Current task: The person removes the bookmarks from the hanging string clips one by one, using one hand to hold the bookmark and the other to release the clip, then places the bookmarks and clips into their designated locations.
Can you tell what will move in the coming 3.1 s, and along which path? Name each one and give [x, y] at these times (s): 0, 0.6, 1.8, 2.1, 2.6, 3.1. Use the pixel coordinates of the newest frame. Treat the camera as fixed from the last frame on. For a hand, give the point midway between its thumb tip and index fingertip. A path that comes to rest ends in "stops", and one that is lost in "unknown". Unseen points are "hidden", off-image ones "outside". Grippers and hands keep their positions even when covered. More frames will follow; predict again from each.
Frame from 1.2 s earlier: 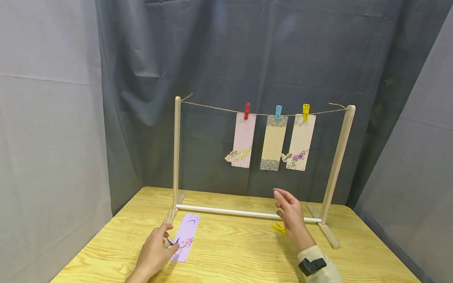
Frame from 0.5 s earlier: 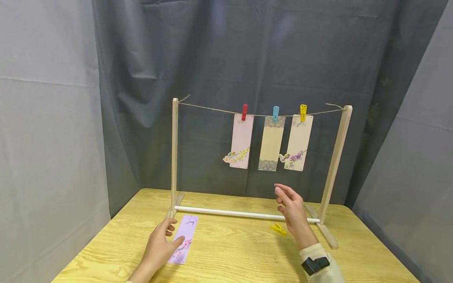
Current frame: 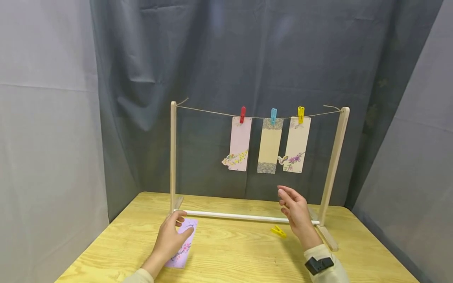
left hand: [199, 219] [204, 199] [221, 166] [226, 162] [233, 161] [237, 161]
right hand: [284, 187] [283, 176] [276, 152] [271, 147] [264, 138] [261, 128]

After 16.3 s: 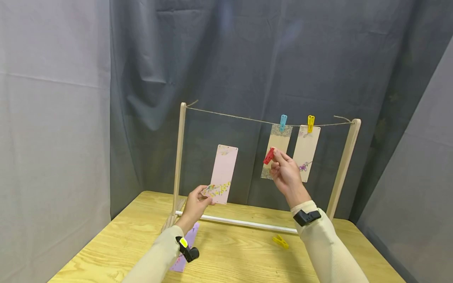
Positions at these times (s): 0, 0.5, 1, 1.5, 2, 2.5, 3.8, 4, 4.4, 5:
pink bookmark with bird and yellow flowers: [223, 175] [221, 179] [219, 185] [215, 190] [213, 194] [212, 200] [208, 209] [207, 210] [205, 211] [202, 215]
red plastic clip: [269, 156] [269, 163] [270, 170] [269, 179] [270, 183] [272, 189] [282, 206] [283, 208] [288, 214] [293, 225]
left hand: [219, 191] [217, 196] [215, 202] [211, 207] [209, 210] [208, 216] [202, 225] [200, 226] [197, 227] [195, 232]
right hand: [278, 148] [279, 155] [278, 163] [278, 170] [277, 175] [279, 180] [289, 198] [290, 199] [294, 204] [296, 215]

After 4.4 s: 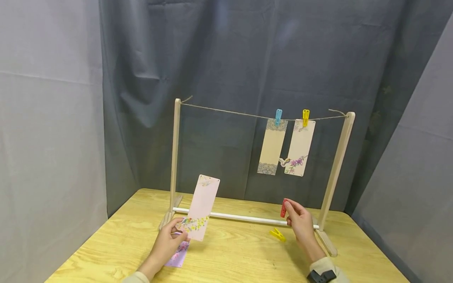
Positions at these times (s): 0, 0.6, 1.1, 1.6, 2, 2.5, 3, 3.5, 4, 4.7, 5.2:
pink bookmark with bird and yellow flowers: [202, 208] [199, 211] [197, 214] [195, 219] [197, 224] [192, 227] [190, 231] [187, 234] [187, 237] [185, 242] [183, 243]
red plastic clip: [284, 208] [289, 219] [292, 228] [294, 232] stops
left hand: [194, 224] [192, 228] [188, 232] [186, 237] [187, 240] [182, 244] [183, 249] [180, 249] stops
right hand: [290, 199] [292, 209] [294, 217] [295, 221] [294, 225] [294, 226] stops

